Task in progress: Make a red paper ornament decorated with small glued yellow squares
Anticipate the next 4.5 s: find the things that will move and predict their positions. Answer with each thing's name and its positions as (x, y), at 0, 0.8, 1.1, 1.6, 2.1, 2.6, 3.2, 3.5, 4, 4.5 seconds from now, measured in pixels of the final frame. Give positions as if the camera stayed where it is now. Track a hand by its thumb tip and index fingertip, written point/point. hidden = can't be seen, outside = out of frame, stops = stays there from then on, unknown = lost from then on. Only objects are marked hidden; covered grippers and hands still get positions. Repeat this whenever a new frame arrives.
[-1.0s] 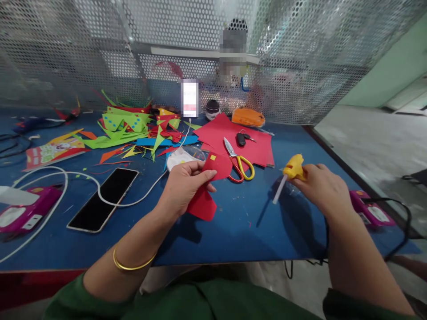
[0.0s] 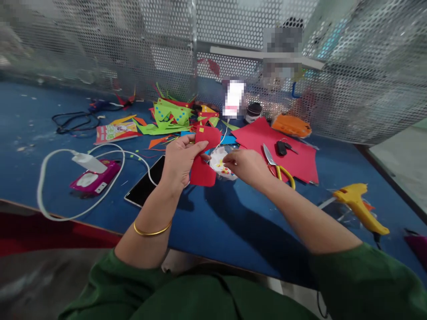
red paper cutout: (204, 157) (206, 159) (207, 159) (207, 160) (206, 160) (207, 159) (213, 164) (230, 177) (256, 188) (258, 190)
small yellow paper square: hidden hidden hidden hidden hidden hidden (242, 154) (267, 164) (285, 179) (280, 180)
left hand: (211, 142)/(206, 139) (212, 144)/(207, 141) (212, 144)/(208, 142) (214, 145)/(209, 142) (213, 145)/(209, 142) (214, 146)/(210, 143) (223, 151)/(219, 147) (244, 165)/(242, 159) (272, 181)/(270, 176) (268, 183)/(258, 175)
right hand: (229, 163)/(223, 163) (228, 159)/(224, 161) (227, 161)/(225, 164) (223, 161)/(224, 165) (227, 161)/(224, 163) (228, 157)/(226, 159) (242, 154)/(241, 159) (267, 164)/(265, 167) (286, 181)/(284, 182) (283, 181)/(280, 184)

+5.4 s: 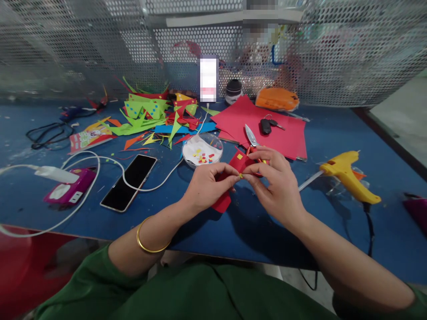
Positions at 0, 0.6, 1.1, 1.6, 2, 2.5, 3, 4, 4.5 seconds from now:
red paper cutout: (229, 182) (227, 178) (229, 183) (226, 186) (226, 187) (227, 188) (225, 187) (225, 191) (223, 190)
small yellow paper square: (241, 176) (253, 168) (248, 171) (242, 175) (241, 174) (242, 175) (238, 171) (240, 177) (236, 175)
left hand: (240, 178)/(240, 179) (232, 177)/(236, 175) (237, 177)/(228, 171) (239, 176)/(238, 177) (242, 178)/(240, 179) (242, 177)/(239, 181) (240, 174)/(236, 178) (240, 176)/(239, 179) (241, 171)/(237, 178)
right hand: (247, 172)/(244, 175) (252, 167)/(254, 172) (250, 169)/(251, 175) (247, 173)/(247, 177) (246, 172)/(246, 177) (246, 173)/(246, 178) (253, 166)/(257, 157) (242, 174)/(245, 163) (245, 173)/(247, 163)

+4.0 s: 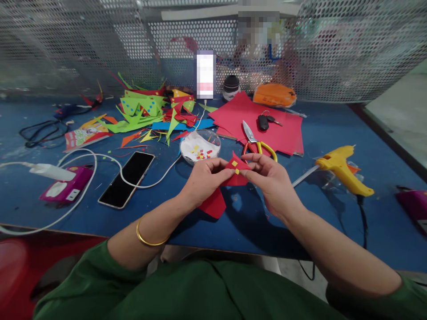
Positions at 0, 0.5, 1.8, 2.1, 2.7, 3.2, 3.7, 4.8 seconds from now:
red paper cutout: (223, 186) (221, 185) (220, 177) (219, 176) (217, 174) (212, 169) (214, 170) (215, 171)
yellow hot glue gun: (340, 164) (340, 164) (340, 164) (339, 164) (403, 157) (265, 177) (259, 179) (259, 179)
small yellow paper square: (237, 172) (234, 170) (231, 158) (230, 156) (227, 152) (221, 147) (224, 150) (224, 150)
left hand: (237, 171)/(236, 173) (238, 166)/(234, 173) (231, 165)/(230, 168) (231, 167)/(229, 166) (230, 164)/(227, 164) (224, 158)/(222, 158) (226, 160)/(225, 160) (226, 161)/(226, 162)
right hand: (239, 169)/(242, 158) (242, 168)/(244, 158) (319, 147)/(330, 136) (330, 172)/(340, 179) (334, 156)/(333, 157) (259, 188)/(254, 182) (254, 190)/(252, 186) (254, 189)/(256, 192)

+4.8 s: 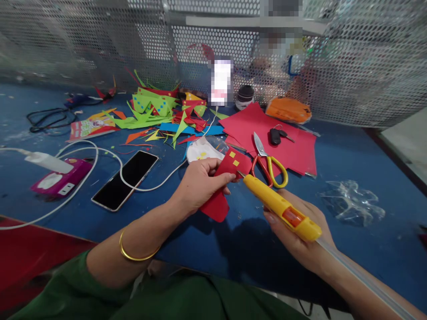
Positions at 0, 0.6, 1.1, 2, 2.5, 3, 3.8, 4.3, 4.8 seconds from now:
red paper cutout: (223, 184) (223, 185) (223, 184) (223, 184) (222, 184) (222, 183) (223, 183) (221, 192) (151, 156)
yellow hot glue gun: (282, 208) (282, 208) (281, 207) (281, 207) (284, 208) (289, 207) (352, 172) hidden hidden
small yellow paper square: (236, 163) (236, 163) (235, 163) (235, 163) (235, 162) (235, 162) (236, 160) (234, 166) (153, 129)
left hand: (237, 175)/(235, 175) (237, 175)/(236, 175) (237, 176)/(236, 175) (237, 175)/(236, 174) (236, 175)/(236, 173) (237, 175)/(236, 172) (243, 176)/(235, 172) (238, 183)/(233, 180) (162, 143)/(158, 142)
right hand: (266, 211)/(267, 215) (267, 211)/(268, 215) (265, 208)/(270, 215) (265, 210)/(279, 223) (264, 210)/(272, 217) (269, 211)/(270, 214) (324, 176)/(330, 184) unknown

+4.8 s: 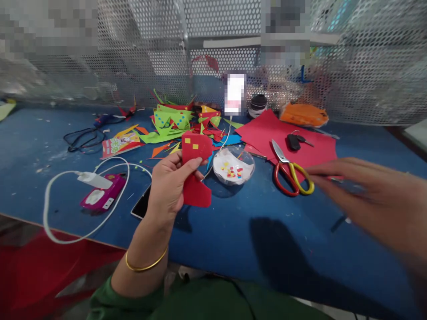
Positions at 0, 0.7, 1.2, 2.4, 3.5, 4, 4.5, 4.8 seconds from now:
right hand: (296, 176)/(288, 174) (229, 161)/(226, 165) (229, 161)/(227, 164) (236, 153)/(231, 157) (236, 158)/(238, 161) (227, 160)/(228, 164) stops

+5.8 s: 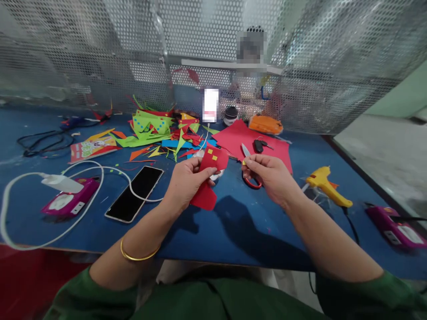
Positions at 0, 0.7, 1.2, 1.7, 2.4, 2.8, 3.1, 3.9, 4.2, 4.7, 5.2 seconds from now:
red paper cutout: (209, 177) (233, 184) (235, 187) (237, 187) (237, 187) (236, 186) (236, 187) (239, 188) (239, 186) (237, 193) (237, 196)
small yellow paper square: (215, 157) (241, 167) (245, 172) (245, 172) (243, 169) (242, 168) (242, 168) (246, 171) (245, 169) (245, 176) (245, 176)
small yellow paper square: (244, 163) (254, 174) (253, 175) (255, 175) (245, 181) (244, 182) (246, 181) (246, 185) (258, 177) (252, 180) (252, 180)
left hand: (222, 169)/(217, 166) (245, 178)/(241, 175) (246, 183)/(233, 170) (245, 184)/(244, 184) (247, 184)/(244, 184) (246, 183)/(243, 183) (245, 182)/(243, 184) (246, 185)/(245, 187) (247, 185)/(245, 187) (247, 186)/(234, 176) (249, 186)/(245, 183)
right hand: (241, 160)/(243, 166) (254, 170)/(254, 176) (253, 172)/(254, 177) (255, 172)/(257, 176) (247, 181)/(247, 184) (247, 183)/(246, 187) (250, 180)/(248, 184) (249, 182)/(250, 188) (257, 175)/(258, 180) (253, 177)/(254, 182) (254, 178)/(253, 182)

